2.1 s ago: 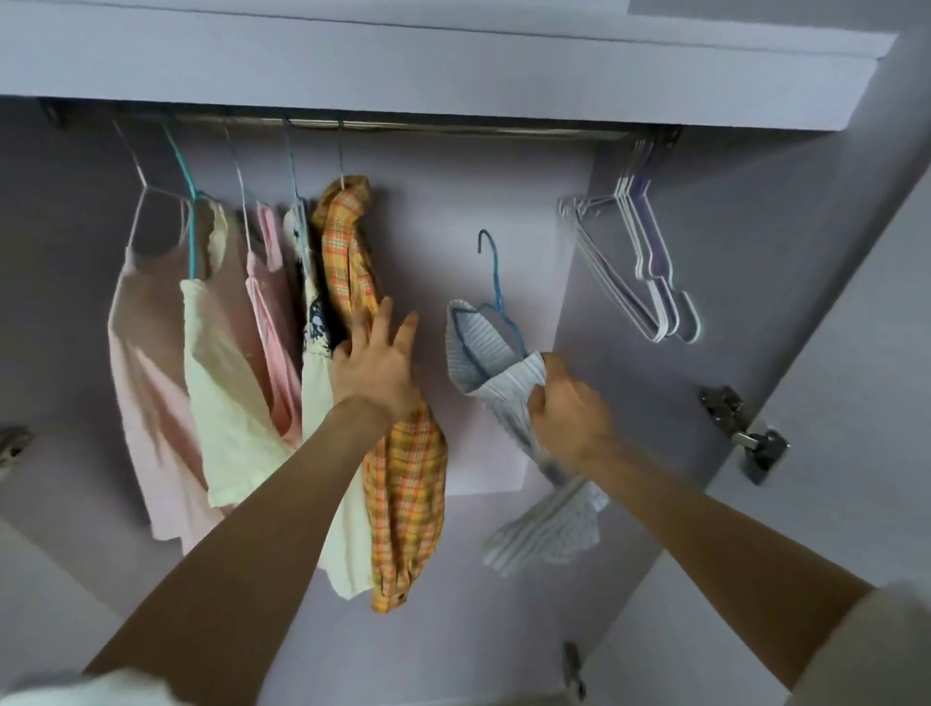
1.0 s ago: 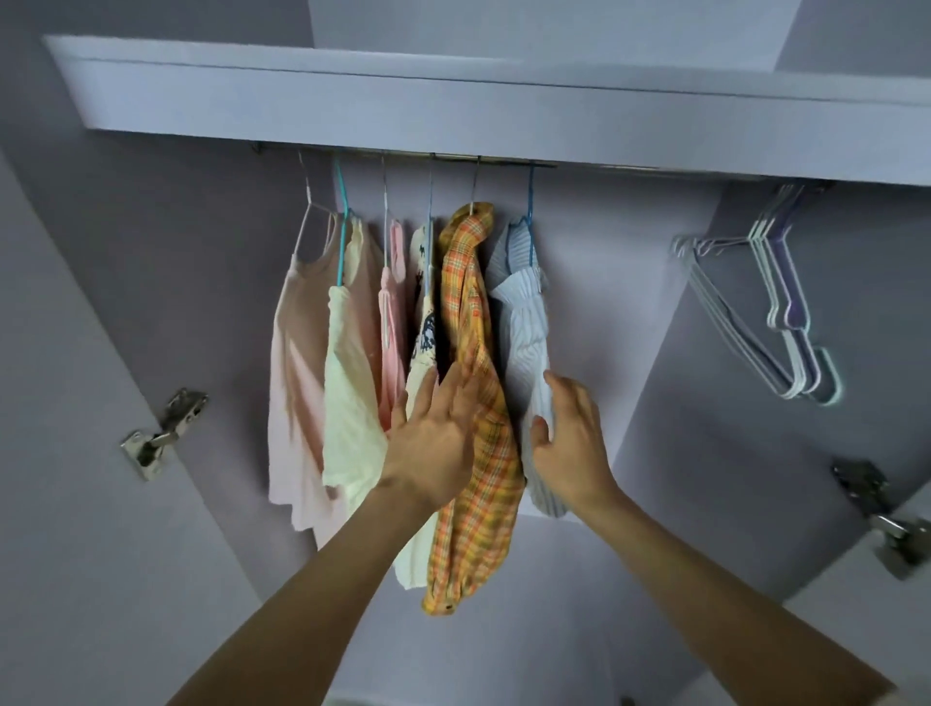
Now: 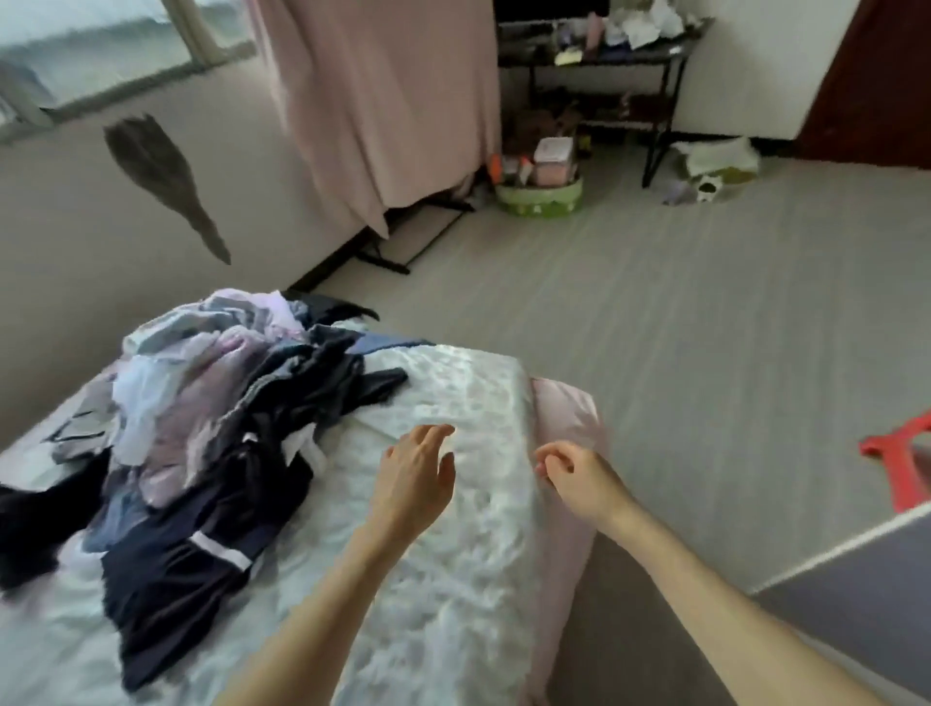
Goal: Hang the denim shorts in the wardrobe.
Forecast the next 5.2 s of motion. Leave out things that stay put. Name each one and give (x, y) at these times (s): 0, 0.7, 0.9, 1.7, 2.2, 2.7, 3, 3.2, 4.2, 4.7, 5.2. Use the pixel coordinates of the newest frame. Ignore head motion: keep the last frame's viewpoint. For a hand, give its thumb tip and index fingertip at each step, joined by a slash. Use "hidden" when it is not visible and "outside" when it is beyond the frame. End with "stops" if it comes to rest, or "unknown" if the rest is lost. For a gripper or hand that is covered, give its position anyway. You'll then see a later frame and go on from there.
frayed denim garment: (284, 376) (284, 376) (273, 382) (358, 305) (642, 392) outside outside outside hidden hidden hidden
left hand: (450, 448)/(453, 418) (232, 417)/(222, 405) (244, 390)/(251, 395) (266, 280)/(272, 263) (746, 297)/(743, 228) outside outside outside unknown
right hand: (547, 458)/(529, 461) (347, 408)/(336, 411) (341, 396)/(341, 380) (353, 200)/(356, 211) (739, 215)/(756, 205) outside outside outside unknown

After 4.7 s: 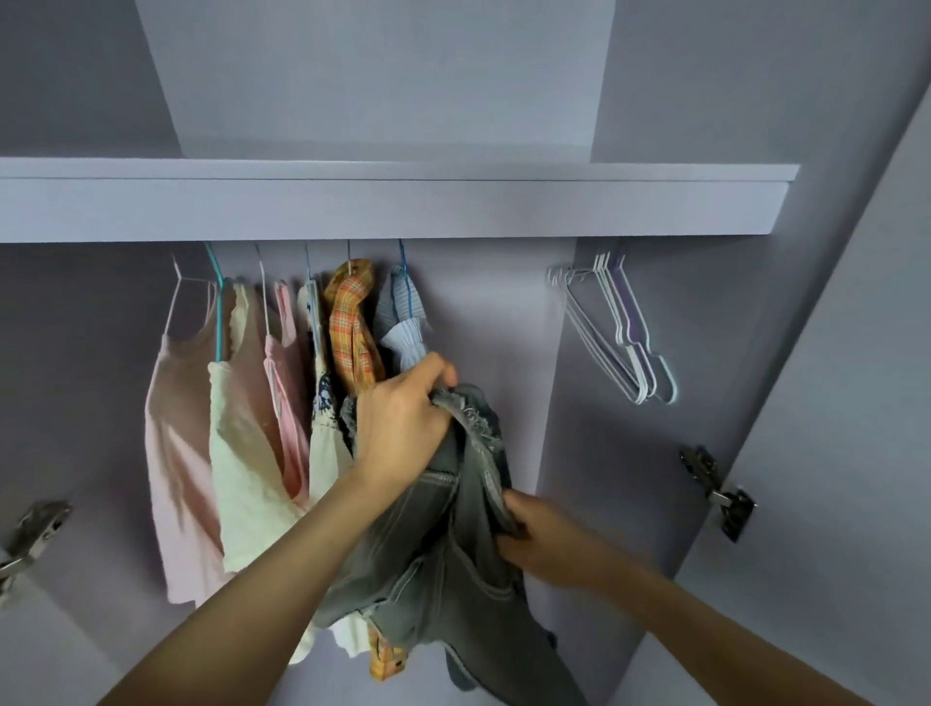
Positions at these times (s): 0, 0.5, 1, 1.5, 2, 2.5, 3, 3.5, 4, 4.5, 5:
frayed denim garment: (444, 546) (440, 577) (402, 555) (422, 560) (430, 538) (420, 545) (398, 650) outside outside outside outside
white wire hanger: hidden hidden (607, 299) (604, 308) (602, 307) (590, 323) (520, 394) (415, 593) (384, 629) (316, 645) (306, 590)
left hand: (437, 393)/(443, 387) (427, 452)/(450, 443) (427, 459)/(448, 446) (426, 439)/(444, 419) (432, 432)/(451, 414) (434, 442)/(456, 424) (394, 510)/(384, 522) (317, 607)/(323, 616) (227, 628)/(231, 638) (105, 588)/(127, 560) outside/(74, 631)
right hand: (486, 523)/(485, 518) (534, 449)/(538, 434) (636, 352)/(637, 336) (639, 356)/(639, 334) (636, 343)/(634, 322) (619, 332)/(617, 314) (574, 502)/(567, 488) (470, 587)/(452, 583) (444, 515)/(446, 581) (371, 583)/(367, 606) (339, 527)/(318, 548)

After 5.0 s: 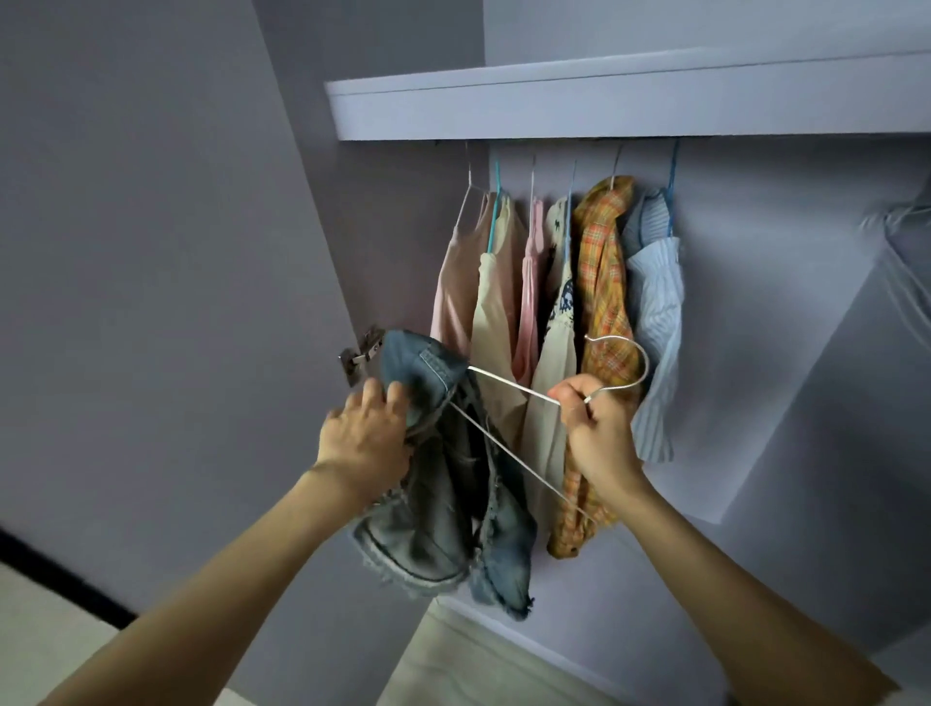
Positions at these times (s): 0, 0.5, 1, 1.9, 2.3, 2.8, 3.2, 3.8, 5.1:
frayed denim garment: (444, 473) (454, 512) (447, 500) (432, 498) (465, 456) (495, 460) (478, 472) (471, 484) (436, 489)
white wire hanger: (531, 422) (546, 354) (497, 314) (468, 370) (483, 350) (511, 392) (499, 413) (497, 426) (448, 383)
left hand: (409, 442)/(397, 392) (424, 359)/(442, 366) (398, 318)/(402, 343) (354, 355)/(348, 367) (369, 346)/(359, 364) (395, 366)/(371, 374) (375, 381)/(354, 394) (370, 398)/(336, 419) (320, 398)/(291, 432)
right hand: (564, 388)/(547, 395) (589, 353)/(588, 310) (480, 402)/(461, 409) (510, 372)/(498, 357) (590, 345)/(577, 333) (647, 335)/(638, 336) (624, 339)/(601, 330) (643, 366)/(608, 341) (606, 294)/(633, 322)

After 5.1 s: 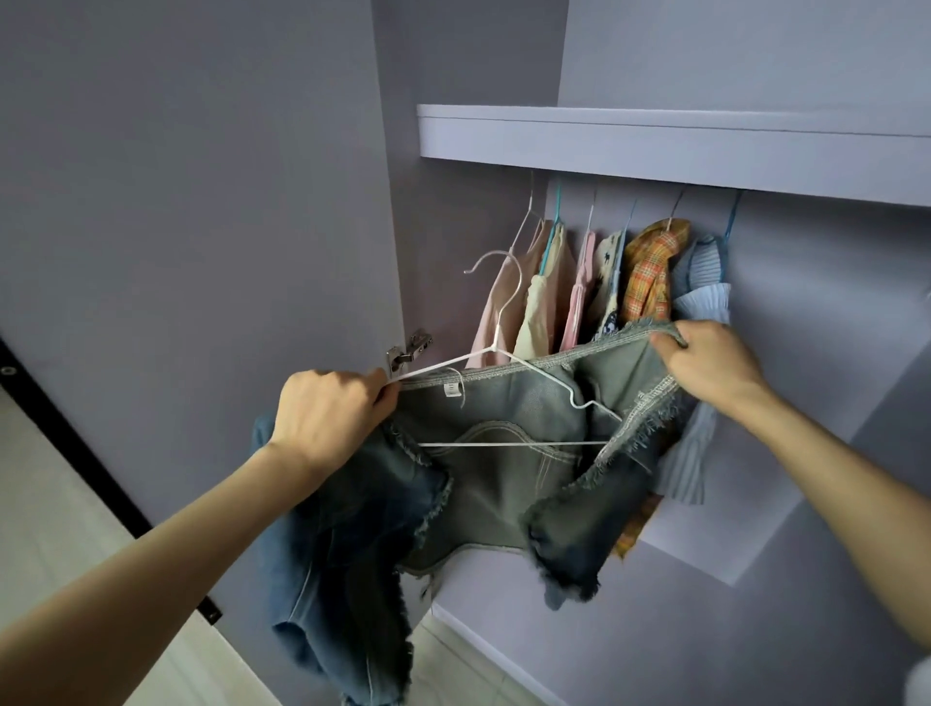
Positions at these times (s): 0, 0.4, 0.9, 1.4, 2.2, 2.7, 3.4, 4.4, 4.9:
blue striped top: (704, 309) (704, 309) (704, 309) (704, 309) (704, 309) (704, 309) (704, 309) (735, 333) (725, 310)
frayed denim garment: (473, 488) (450, 483) (439, 460) (451, 486) (493, 511) (505, 511) (531, 520) outside (814, 533)
white wire hanger: (498, 390) (484, 405) (459, 345) (491, 381) (542, 423) (520, 413) (554, 438) outside (828, 383)
left hand: (380, 386)/(352, 412) (367, 401)/(340, 410) (355, 346)/(328, 373) (396, 368)/(363, 386) (365, 396)/(369, 375) (451, 388)/(451, 393) (486, 403)/(492, 407) (788, 468)/(805, 434) (754, 371)/(763, 340)
right hand: (656, 329)/(681, 359) (646, 306)/(668, 338) (576, 395)/(608, 419) (489, 361)/(480, 338) (537, 393)/(532, 407) (579, 396)/(564, 378) (713, 487)/(702, 454) outside (865, 446)/(857, 435)

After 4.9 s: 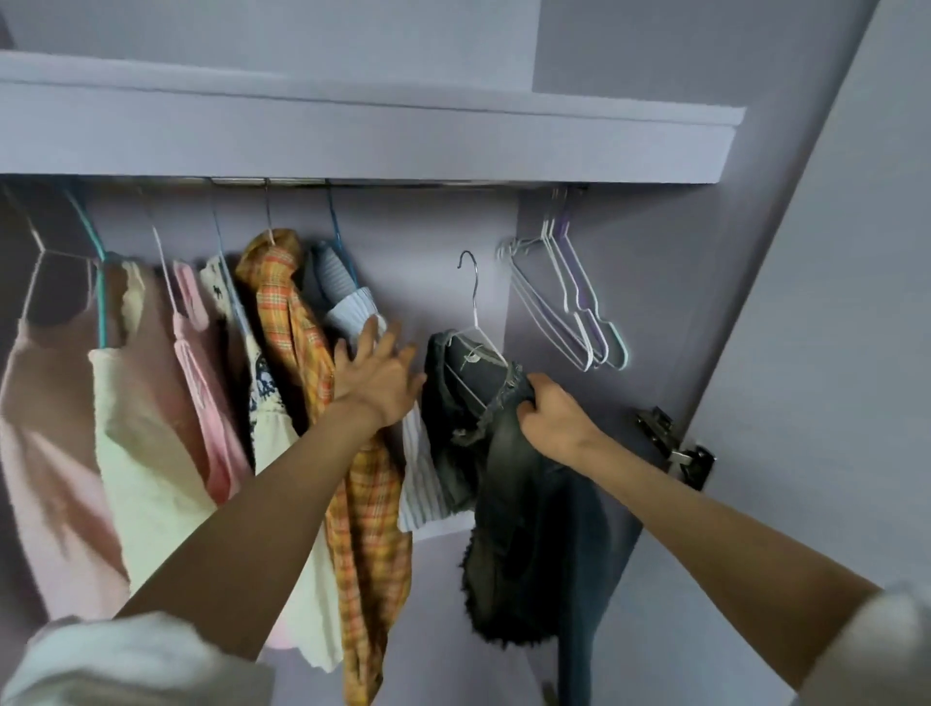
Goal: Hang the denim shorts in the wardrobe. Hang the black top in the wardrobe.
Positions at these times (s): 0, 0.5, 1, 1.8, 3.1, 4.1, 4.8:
blue striped top: (364, 323) (350, 339) (355, 353) hidden hidden hidden hidden
frayed denim garment: (524, 495) (425, 390) (426, 462) (402, 357) stops
white wire hanger: (477, 357) (381, 256) (372, 261) hidden hidden hidden hidden
left hand: (421, 369)/(416, 334) (378, 374)/(369, 332) (378, 399)/(374, 352) unknown
right hand: (523, 401)/(513, 392) (409, 302)/(406, 291) (408, 374)/(407, 351) outside unknown

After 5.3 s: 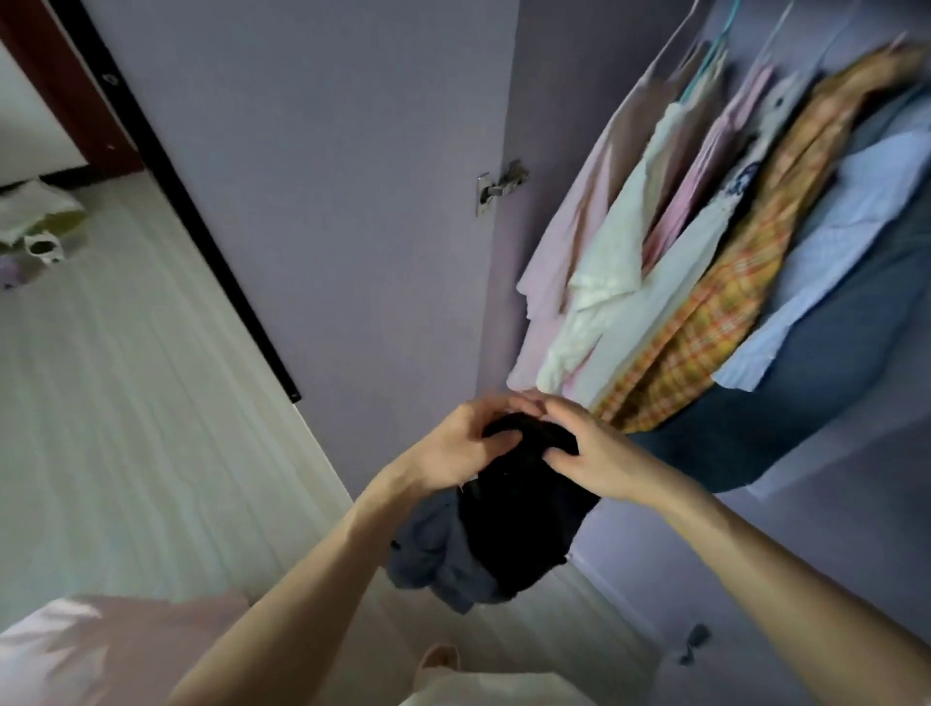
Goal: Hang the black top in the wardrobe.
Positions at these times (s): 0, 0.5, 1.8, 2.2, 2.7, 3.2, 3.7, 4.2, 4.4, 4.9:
black top: (495, 517) (603, 391) outside outside (911, 347) (903, 352) (803, 410) (706, 439) (687, 427) (683, 395)
white wire hanger: hidden hidden outside outside outside outside outside outside outside (847, 316)
left hand: (510, 436)/(536, 415) (481, 339)/(499, 309) (913, 254)/outside (910, 260)/outside (903, 251)/outside (892, 258)/outside (770, 329)/(816, 314) (701, 342)/(720, 313) (682, 342)/(700, 325) (686, 315)/(713, 311)
right hand: (540, 449)/(513, 414) (752, 377)/(743, 355) outside outside outside outside outside (915, 474)/(912, 476) outside outside/(928, 408)

